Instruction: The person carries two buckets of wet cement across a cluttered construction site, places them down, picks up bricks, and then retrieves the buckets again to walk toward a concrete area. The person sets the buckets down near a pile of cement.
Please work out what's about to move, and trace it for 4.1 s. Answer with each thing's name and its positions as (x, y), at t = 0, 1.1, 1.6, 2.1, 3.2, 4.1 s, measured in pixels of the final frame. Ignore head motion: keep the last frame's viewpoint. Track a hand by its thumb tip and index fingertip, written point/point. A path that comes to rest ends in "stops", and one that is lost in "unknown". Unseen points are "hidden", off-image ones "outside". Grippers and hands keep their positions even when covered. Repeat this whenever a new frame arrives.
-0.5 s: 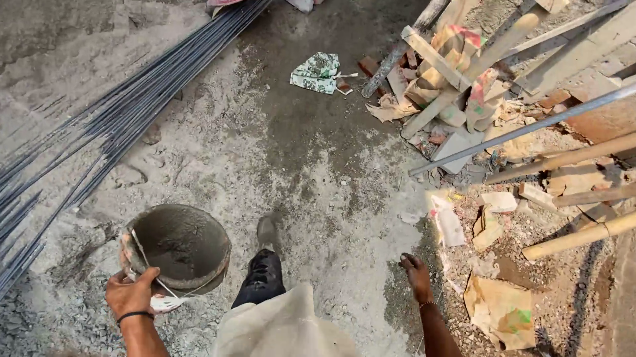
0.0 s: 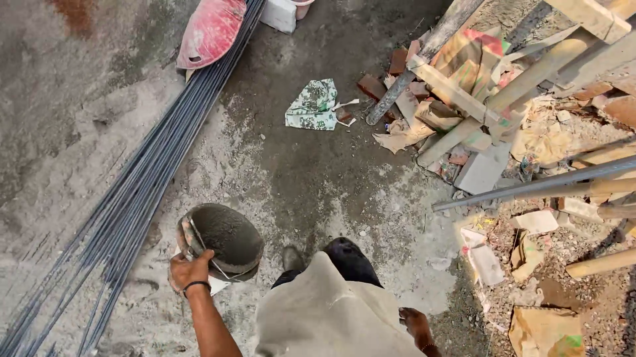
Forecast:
cement-coated bucket: (223, 240) outside outside outside outside outside
cement-coated bucket: (216, 247) outside outside outside outside outside
left hand: (211, 251)/(184, 256) outside outside outside outside outside
right hand: (395, 302)/(393, 305) outside outside outside outside outside

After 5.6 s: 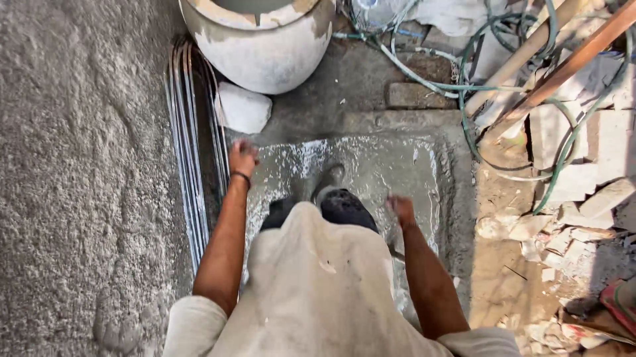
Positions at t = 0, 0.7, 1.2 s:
left hand: (256, 145)/(248, 136) (266, 18)/(262, 11) (268, 53)/(271, 54)
right hand: (385, 187)/(382, 191) outside (259, 24)/(258, 32)

